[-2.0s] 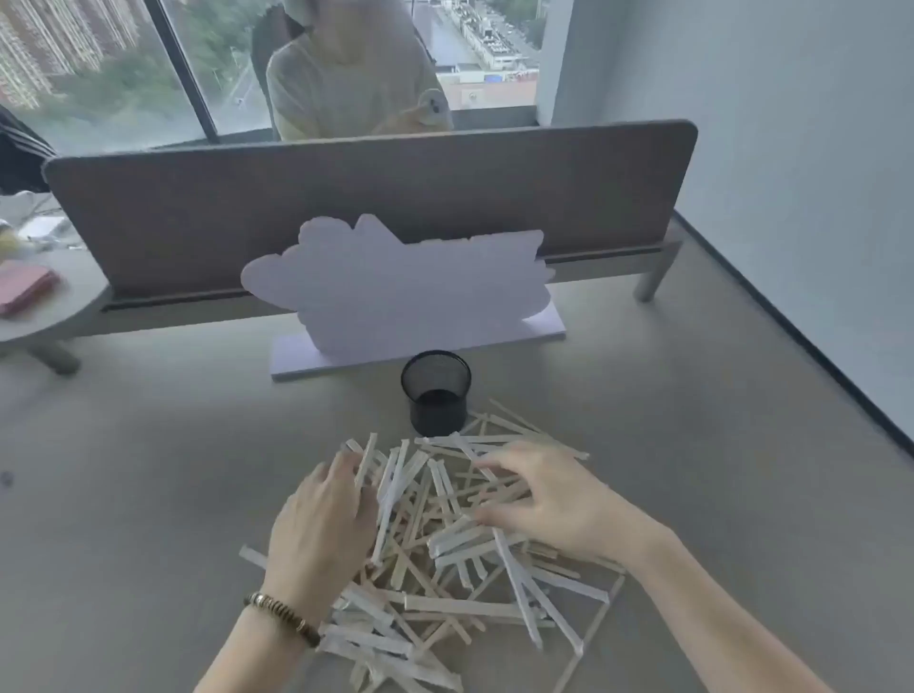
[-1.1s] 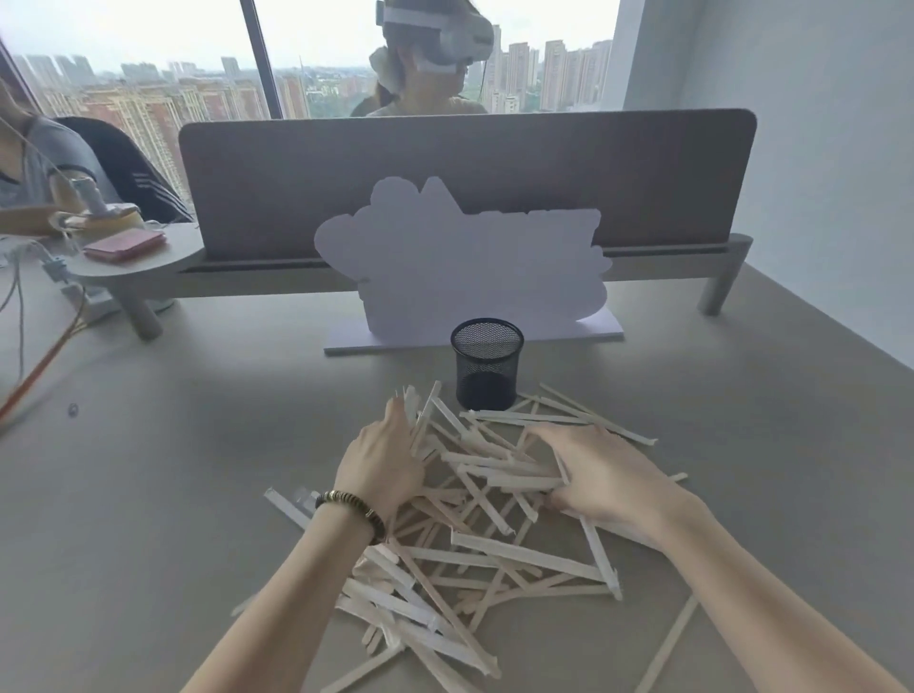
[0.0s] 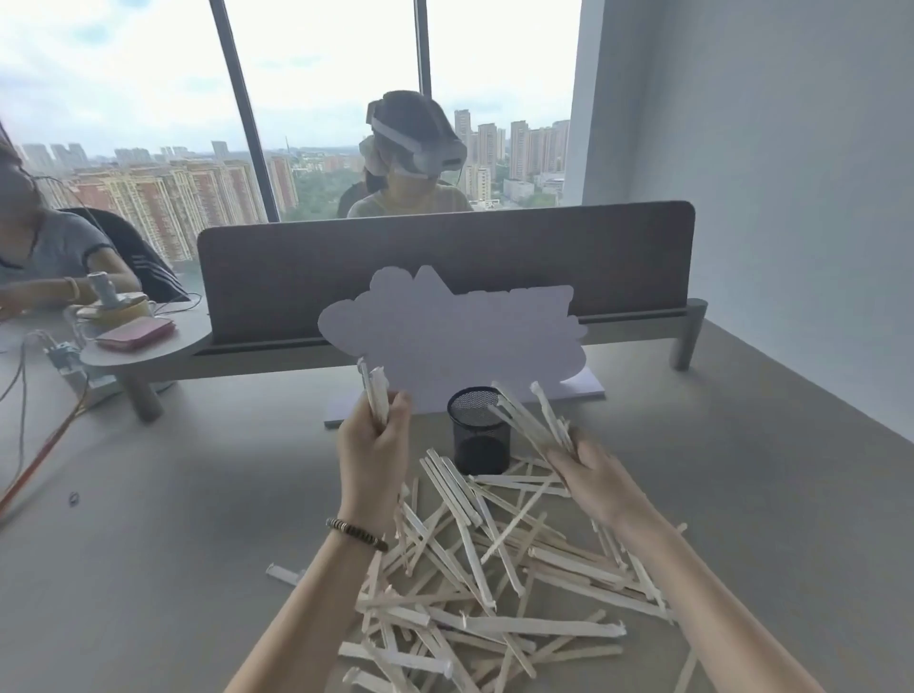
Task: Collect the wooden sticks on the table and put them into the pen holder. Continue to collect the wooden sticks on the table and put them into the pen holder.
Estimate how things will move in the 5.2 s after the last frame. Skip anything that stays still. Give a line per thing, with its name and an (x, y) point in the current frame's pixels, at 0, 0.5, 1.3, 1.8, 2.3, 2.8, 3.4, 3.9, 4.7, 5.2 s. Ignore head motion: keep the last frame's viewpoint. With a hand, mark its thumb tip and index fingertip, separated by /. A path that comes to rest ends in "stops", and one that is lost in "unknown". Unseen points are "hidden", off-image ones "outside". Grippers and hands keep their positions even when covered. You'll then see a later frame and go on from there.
bunch of wooden sticks: (377, 406) (387, 422) (402, 462) (416, 478) (416, 477) (404, 437) (424, 361) (446, 373) (465, 397) (469, 396)
bunch of wooden sticks: (546, 432) (573, 411) (571, 441) (553, 489) (559, 484) (570, 448) (538, 352) (517, 371) (500, 397) (494, 397)
left hand: (407, 392)/(397, 420) (411, 398)/(397, 451) (431, 442)/(398, 493) (441, 450)/(425, 490) (447, 444)/(423, 496) (422, 417)/(401, 449) (418, 320)/(441, 327) (447, 335)/(461, 346) (464, 359)/(471, 356) (420, 379)/(436, 377)
right hand: (549, 442)/(554, 463) (535, 417)/(577, 466) (538, 425)/(555, 472) (524, 424)/(540, 452) (526, 421)/(549, 461) (554, 381)/(569, 431) (550, 300)/(540, 326) (520, 325)/(511, 348) (496, 344)/(483, 359) (550, 352)/(522, 366)

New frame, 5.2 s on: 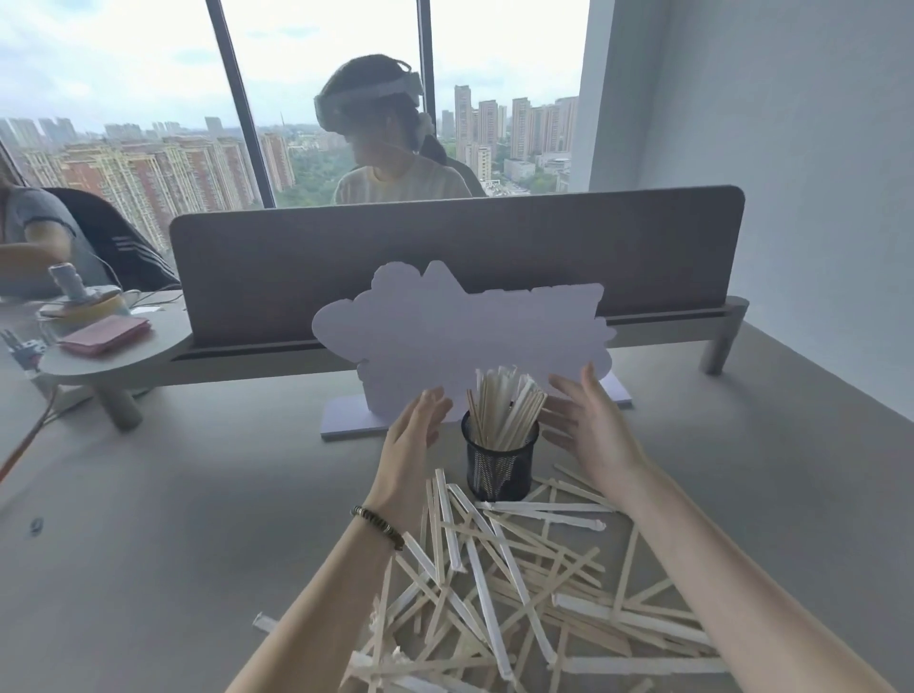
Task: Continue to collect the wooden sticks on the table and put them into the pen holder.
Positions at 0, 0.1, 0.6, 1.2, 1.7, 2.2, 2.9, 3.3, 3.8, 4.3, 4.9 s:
bunch of wooden sticks: hidden hidden hidden (434, 555) (429, 562) (426, 558) (415, 466) (388, 462) (406, 487) (441, 509) (443, 501)
bunch of wooden sticks: hidden hidden hidden (552, 597) (540, 583) (543, 582) (544, 569) (544, 559) (543, 514) (517, 535) (524, 519)
left hand: (430, 398)/(448, 393) (426, 413)/(437, 408) (490, 552)/(423, 502) (431, 552)/(422, 512) (421, 550)/(410, 532) (419, 536)/(417, 553) (430, 476)/(405, 506) (416, 452)/(387, 518) (441, 463)/(430, 474) (445, 463)/(482, 539) (473, 481)/(449, 517)
right hand: (581, 368)/(545, 379) (593, 386)/(559, 395) outside/(559, 546) (571, 662)/(555, 547) (578, 615)/(566, 565) (588, 591)/(557, 556) (551, 552)/(548, 543) (554, 543)/(567, 553) (571, 541)/(585, 558) (523, 585)/(513, 558) (513, 541)/(549, 575)

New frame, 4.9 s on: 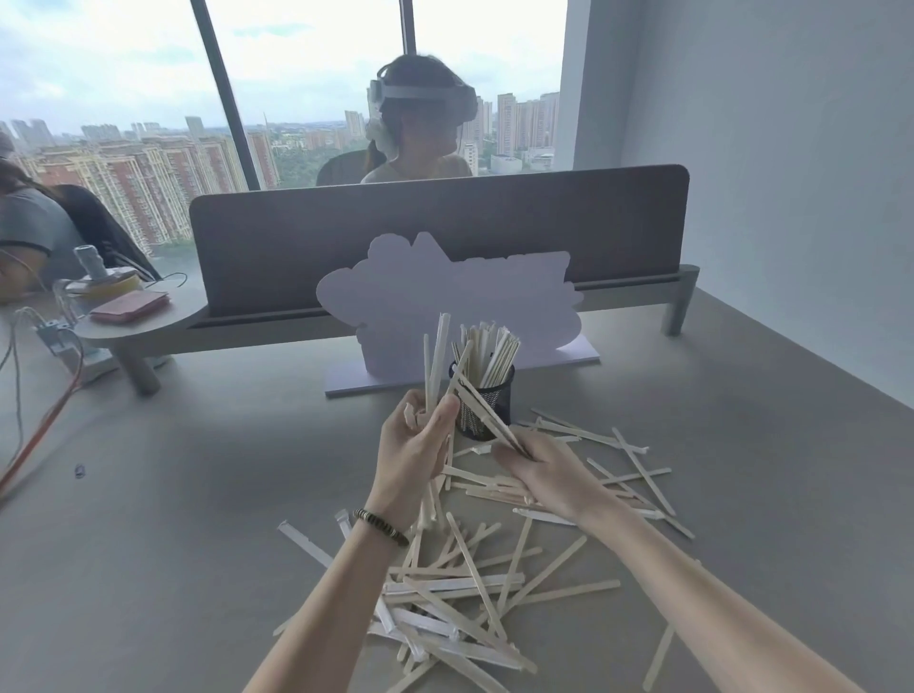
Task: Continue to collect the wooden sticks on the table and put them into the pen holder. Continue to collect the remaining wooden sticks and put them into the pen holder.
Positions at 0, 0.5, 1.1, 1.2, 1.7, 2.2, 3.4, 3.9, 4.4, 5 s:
bunch of wooden sticks: (434, 407) (405, 414) (420, 461) (424, 465) (431, 462) (432, 474) (458, 359) (463, 367) hidden hidden
bunch of wooden sticks: (500, 426) (566, 402) (571, 465) (570, 476) (562, 472) (562, 470) (507, 360) (502, 365) hidden hidden
bunch of wooden sticks: hidden hidden hidden hidden hidden hidden hidden hidden (421, 514) (423, 482)
bunch of wooden sticks: hidden hidden hidden hidden hidden hidden hidden hidden (572, 499) (557, 476)
left hand: (458, 390)/(440, 423) (428, 394)/(425, 446) (432, 381)/(416, 442) (439, 387)/(432, 452) (441, 421)/(439, 443) (439, 443)/(433, 461) (465, 355)/(454, 370) (468, 365)/(443, 353) (471, 505)/(452, 449) (426, 470)/(424, 453)
right hand: (492, 447)/(520, 467) (533, 384)/(553, 451) (550, 378)/(569, 422) (531, 396)/(556, 436) (551, 425)/(541, 444) (544, 436)/(563, 458) (498, 358)/(516, 358) (506, 362)/(524, 339) (579, 537)/(551, 429) (557, 473)/(569, 464)

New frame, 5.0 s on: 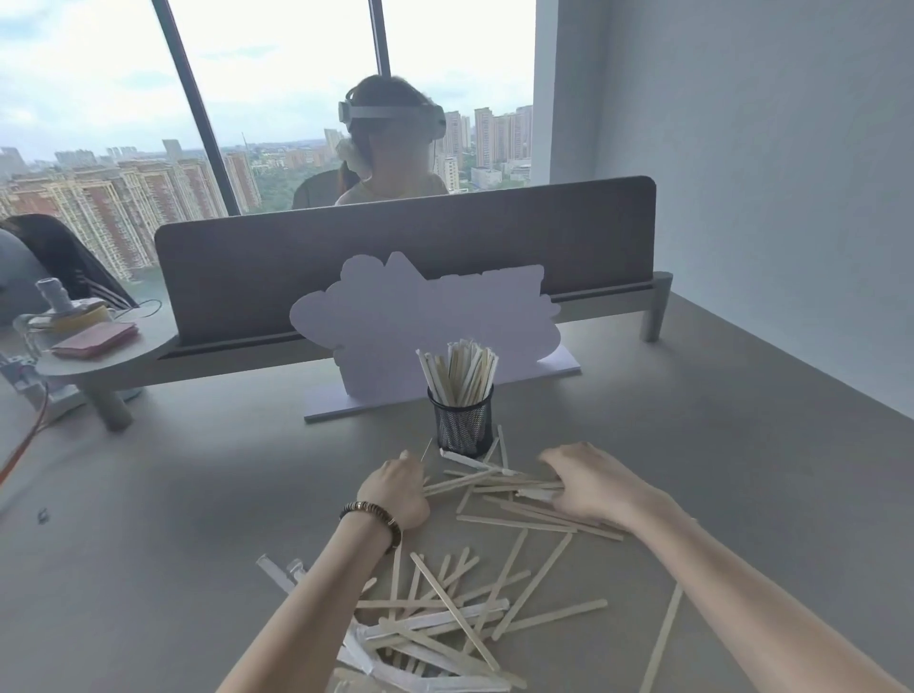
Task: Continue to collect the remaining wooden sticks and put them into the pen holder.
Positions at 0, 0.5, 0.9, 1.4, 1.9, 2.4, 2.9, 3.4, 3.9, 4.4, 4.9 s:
bunch of wooden sticks: (404, 507) (404, 508) (404, 468) (378, 424) (374, 440) (384, 466) (383, 473) (376, 476) (385, 486) (370, 417) (374, 365)
bunch of wooden sticks: (540, 493) (528, 475) (519, 442) (526, 418) (552, 411) (538, 485) (541, 473) (539, 477) (537, 474) (519, 357) (479, 376)
left hand: (408, 494)/(406, 476) (403, 491)/(399, 480) (394, 479)/(397, 488) (394, 433)/(383, 446) (401, 414)/(393, 464) (414, 439)/(416, 488) (409, 425)/(395, 473) (380, 435)/(394, 444) (378, 465)/(387, 470) (358, 393)/(354, 394) (360, 340)/(354, 348)
right hand: (540, 490)/(552, 479) (546, 480)/(548, 478) (537, 449)/(543, 466) (507, 421)/(549, 454) (511, 400)/(538, 445) (490, 426)/(515, 457) (504, 412)/(534, 452) (510, 413)/(516, 440) (526, 431)/(534, 448) (534, 328)/(545, 333) (477, 349)/(490, 349)

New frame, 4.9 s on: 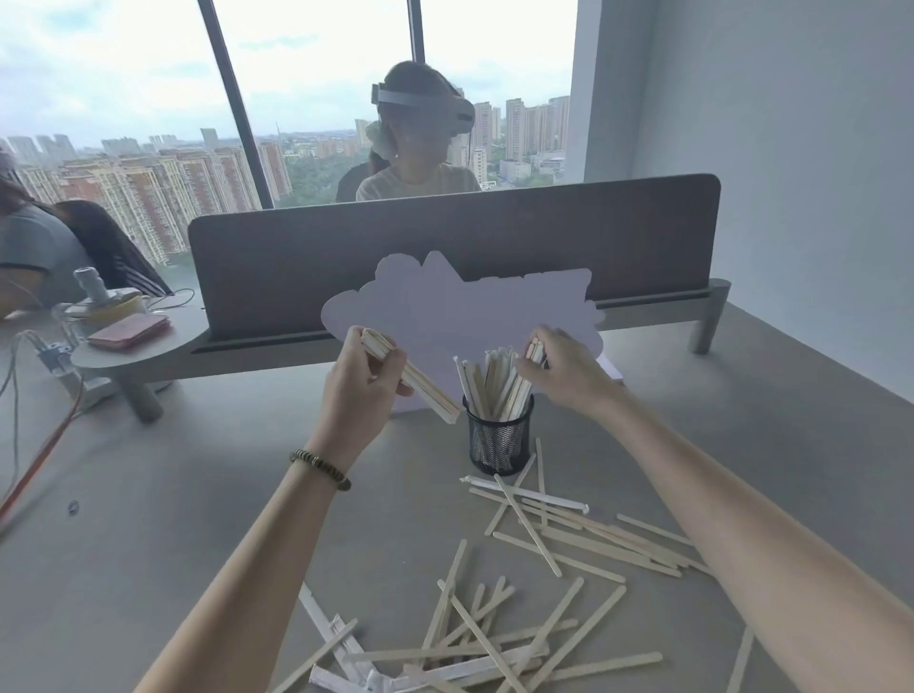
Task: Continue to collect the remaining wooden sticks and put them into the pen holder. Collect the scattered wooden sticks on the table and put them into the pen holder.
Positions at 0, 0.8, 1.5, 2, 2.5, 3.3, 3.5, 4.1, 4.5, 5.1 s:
bunch of wooden sticks: (411, 376) (462, 383) (481, 397) hidden hidden hidden hidden hidden hidden hidden
bunch of wooden sticks: hidden (437, 674) (437, 674) (437, 674) (471, 631) (465, 572) (465, 564) (463, 545) (441, 520) (425, 446)
bunch of wooden sticks: (607, 532) (607, 532) (607, 532) (580, 537) (556, 527) (551, 535) (550, 534) (550, 536) (556, 513) (553, 502)
left hand: (397, 348)/(390, 356) (459, 367)/(447, 376) (459, 397)/(439, 406) outside/(431, 581) (445, 688)/(441, 604) (461, 600)/(457, 565) (451, 584)/(449, 563) (441, 573)/(446, 548) (438, 529)/(432, 544) (442, 454)/(409, 495)
right hand: (519, 359)/(532, 360) (557, 362)/(555, 341) (579, 547)/(586, 503) (593, 562)/(590, 532) (581, 539)/(566, 534) (538, 589)/(574, 550) (562, 589)/(577, 549) (565, 533)/(563, 528) (569, 514)/(583, 526) (549, 515)/(592, 535)

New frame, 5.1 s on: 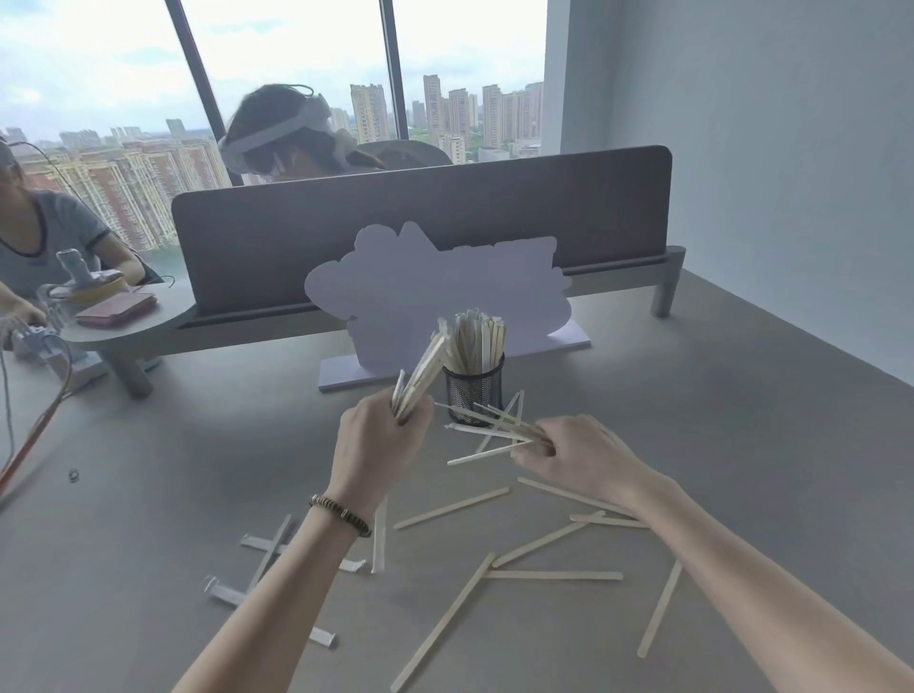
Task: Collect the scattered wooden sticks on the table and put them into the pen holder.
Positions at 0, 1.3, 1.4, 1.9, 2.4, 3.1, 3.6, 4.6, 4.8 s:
bunch of wooden sticks: (407, 400) (372, 391) (372, 391) (376, 393) (382, 415) (392, 429) (405, 448) (409, 337) (422, 330)
bunch of wooden sticks: (521, 436) (530, 397) (533, 402) (545, 403) (532, 418) (530, 451) (534, 453) (518, 318) (508, 313)
left hand: (421, 396)/(392, 429) (398, 371)/(367, 412) (399, 372)/(371, 410) (401, 376)/(370, 416) (407, 389)/(379, 434) (408, 390)/(412, 439) (433, 391)/(407, 439) (404, 307)/(397, 304) (420, 290)/(411, 295)
right hand: (518, 447)/(556, 462) (520, 397)/(551, 431) (512, 393)/(556, 429) (531, 411)/(536, 425) (503, 377)/(521, 428) (496, 381)/(529, 434) (495, 379)/(528, 430) (515, 293)/(507, 295) (508, 290)/(498, 290)

